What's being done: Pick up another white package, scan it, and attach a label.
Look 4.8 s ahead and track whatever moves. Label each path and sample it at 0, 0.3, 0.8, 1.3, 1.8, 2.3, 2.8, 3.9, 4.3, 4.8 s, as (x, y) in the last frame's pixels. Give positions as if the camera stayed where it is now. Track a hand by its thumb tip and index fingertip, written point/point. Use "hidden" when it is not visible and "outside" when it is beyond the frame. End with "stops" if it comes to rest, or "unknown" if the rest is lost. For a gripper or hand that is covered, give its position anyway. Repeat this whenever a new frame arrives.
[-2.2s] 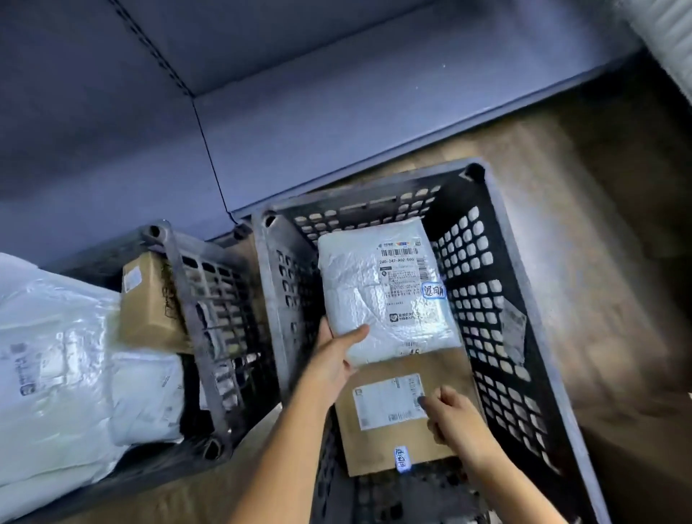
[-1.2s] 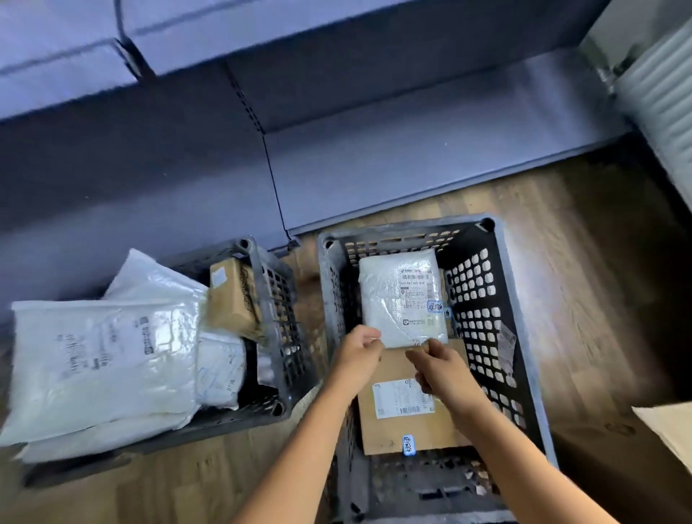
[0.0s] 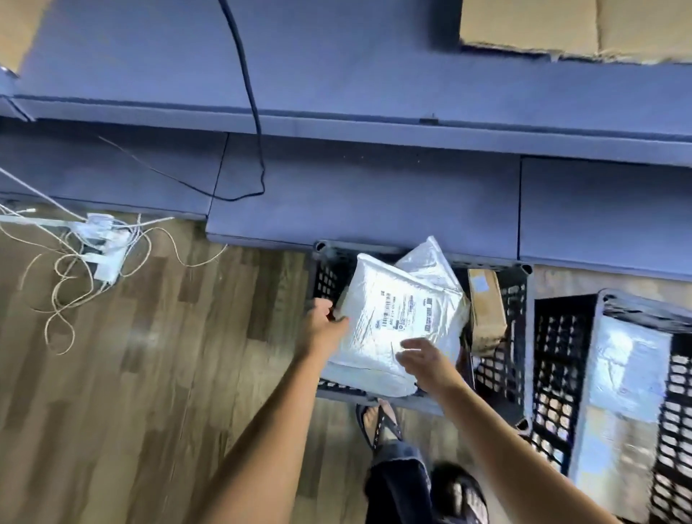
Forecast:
white bubble mailer package: (394, 319) (399, 321) (406, 316) (405, 222) hidden hidden hidden hidden hidden hidden
left hand: (347, 318)/(331, 307) (375, 317)/(332, 291) (375, 320)/(345, 285) (260, 57)/outside unknown
right hand: (393, 355)/(395, 346) (414, 349)/(415, 342) (427, 329)/(448, 289) (560, 128)/(557, 17) unknown

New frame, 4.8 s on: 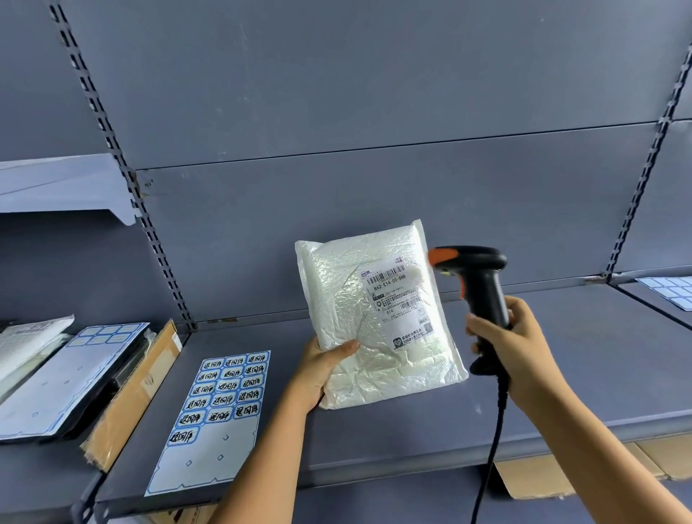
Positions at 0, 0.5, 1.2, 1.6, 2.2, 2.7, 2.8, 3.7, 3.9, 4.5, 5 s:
white bubble mailer package: (378, 316) (372, 327) (367, 340) (363, 363) stops
black and orange barcode scanner: (483, 294) (478, 325) (434, 313) stops
small blue-bordered label sticker: (183, 436) (183, 436) (183, 436) (183, 436) (183, 436) (183, 436) (183, 436) (177, 446) (177, 443) (184, 428) (182, 409)
left hand: (364, 350)/(356, 333) (348, 355)/(343, 342) (308, 342)/(306, 348) (203, 438)/(205, 409) (211, 445)/(214, 415) (203, 439)/(196, 415) (202, 440)/(196, 414) (190, 436)/(196, 428) (189, 435)/(195, 435) (176, 436)/(178, 445) (181, 409)/(178, 415)
right hand: (466, 318)/(481, 306) (471, 327)/(477, 344) (395, 334)/(390, 323) (378, 354)/(383, 353) (220, 414)/(209, 397) (217, 419)/(212, 387) (216, 420)/(204, 395) (217, 423)/(202, 400) (217, 424)/(202, 399) (217, 425)/(197, 410) (203, 376)/(205, 384)

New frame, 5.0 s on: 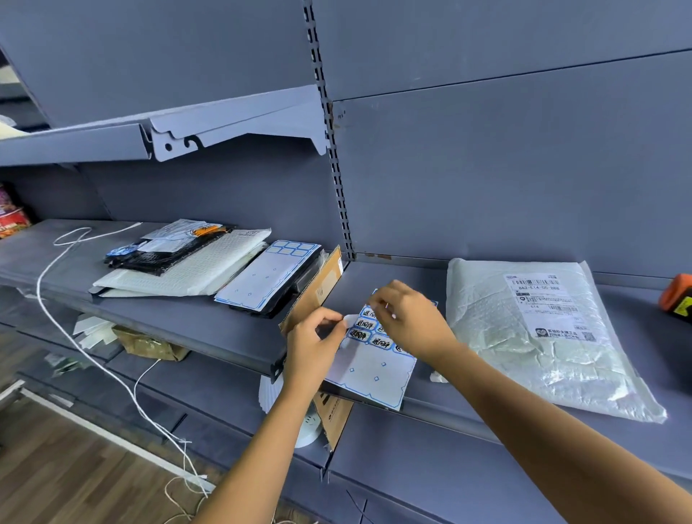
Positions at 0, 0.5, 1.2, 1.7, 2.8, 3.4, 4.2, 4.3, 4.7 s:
white bubble mailer package: (538, 333) (538, 333) (538, 333) (538, 333) (538, 333) (632, 341) hidden hidden hidden
small blue-bordered label sticker: (350, 321) (505, 285) (597, 314) (603, 324) (598, 322) outside hidden hidden hidden
left hand: (348, 321)/(347, 325) (494, 284)/(488, 289) (578, 323)/(579, 313) (577, 330)/(583, 323) (576, 330)/(577, 293) (539, 318)/(530, 296) unknown
right hand: (370, 299)/(368, 307) (508, 285)/(511, 296) (616, 321)/(618, 331) (616, 329)/(620, 339) (601, 340)/(621, 360) outside unknown

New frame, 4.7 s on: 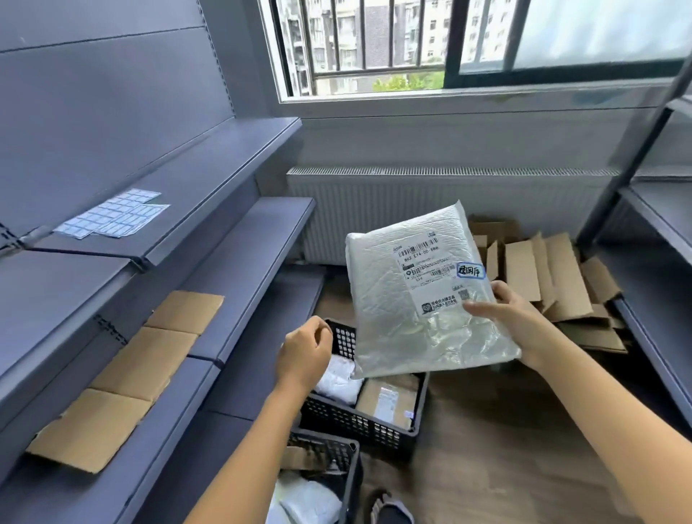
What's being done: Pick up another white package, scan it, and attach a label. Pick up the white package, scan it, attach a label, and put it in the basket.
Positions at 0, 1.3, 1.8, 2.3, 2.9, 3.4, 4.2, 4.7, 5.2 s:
white bubble mailer package: (425, 294) (336, 236) (323, 317) (344, 353) (370, 370) (384, 381) stops
small blue-bordered label sticker: (470, 271) (346, 212) (325, 297) (350, 336) (378, 352) (395, 363) hidden hidden hidden
left hand: (320, 329)/(326, 338) (329, 254)/(323, 271) (326, 334)/(318, 343) (348, 370)/(342, 372) (379, 380)/(372, 396) (398, 398)/(393, 405) (337, 380)/(339, 381) (298, 491)/(297, 486) outside
right hand: (459, 310)/(465, 292) (354, 226)/(354, 222) (376, 311)/(378, 304) (384, 361)/(385, 357) (394, 379)/(394, 375) (398, 382)/(397, 377) (348, 354)/(348, 348) (303, 412)/(304, 408) (280, 498)/(279, 494)

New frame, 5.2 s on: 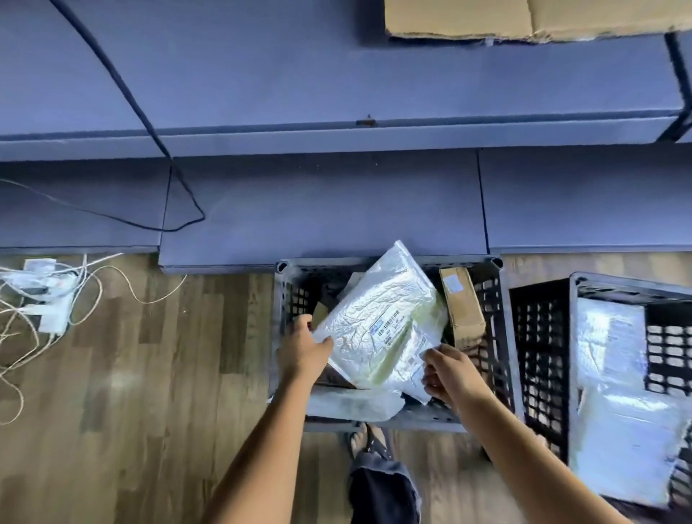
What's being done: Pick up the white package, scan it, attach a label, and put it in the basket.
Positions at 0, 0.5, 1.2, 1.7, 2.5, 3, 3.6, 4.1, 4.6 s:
white package with yellow stain: (378, 319) (394, 323) (419, 207) hidden hidden hidden hidden hidden hidden
left hand: (330, 338)/(311, 320) (337, 343)/(338, 342) (169, 140)/(231, 96) unknown
right hand: (422, 357)/(429, 361) (400, 371)/(401, 376) (640, 243)/outside unknown

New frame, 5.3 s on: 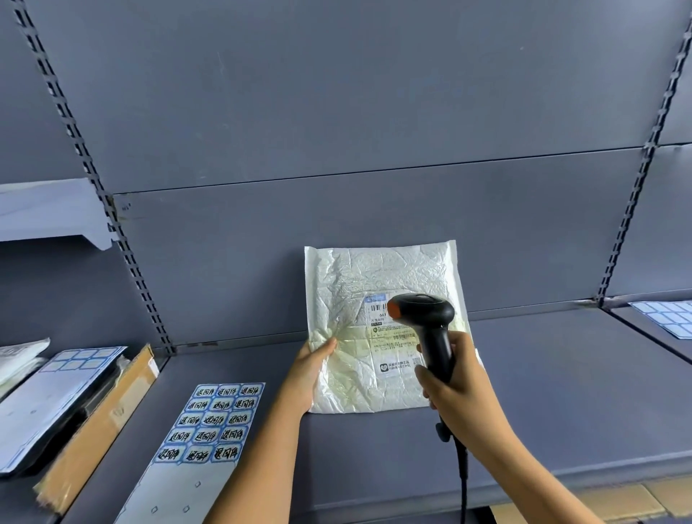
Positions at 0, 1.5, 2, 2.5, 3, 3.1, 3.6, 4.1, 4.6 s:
white package with yellow stain: (387, 327) (376, 342) (368, 381) (369, 401) stops
black and orange barcode scanner: (432, 346) (486, 359) stops
small blue-bordered label sticker: (226, 454) (226, 454) (226, 454) (226, 454) (226, 454) (226, 454) (226, 454) (231, 448) (217, 430)
left hand: (340, 339)/(337, 331) (316, 350)/(304, 347) (222, 395)/(237, 389) (227, 471)/(237, 424) (232, 461)/(235, 433) (231, 460)/(233, 435) (232, 455)/(229, 439) (229, 451)/(229, 456) (208, 426)/(211, 430)
right hand: (419, 367)/(428, 350) (448, 326)/(457, 332) (410, 360)/(409, 357) (375, 354)/(373, 331) (261, 426)/(233, 430) (264, 434)/(242, 445) (265, 437)/(242, 444) (264, 435)/(240, 441) (259, 422)/(242, 415)

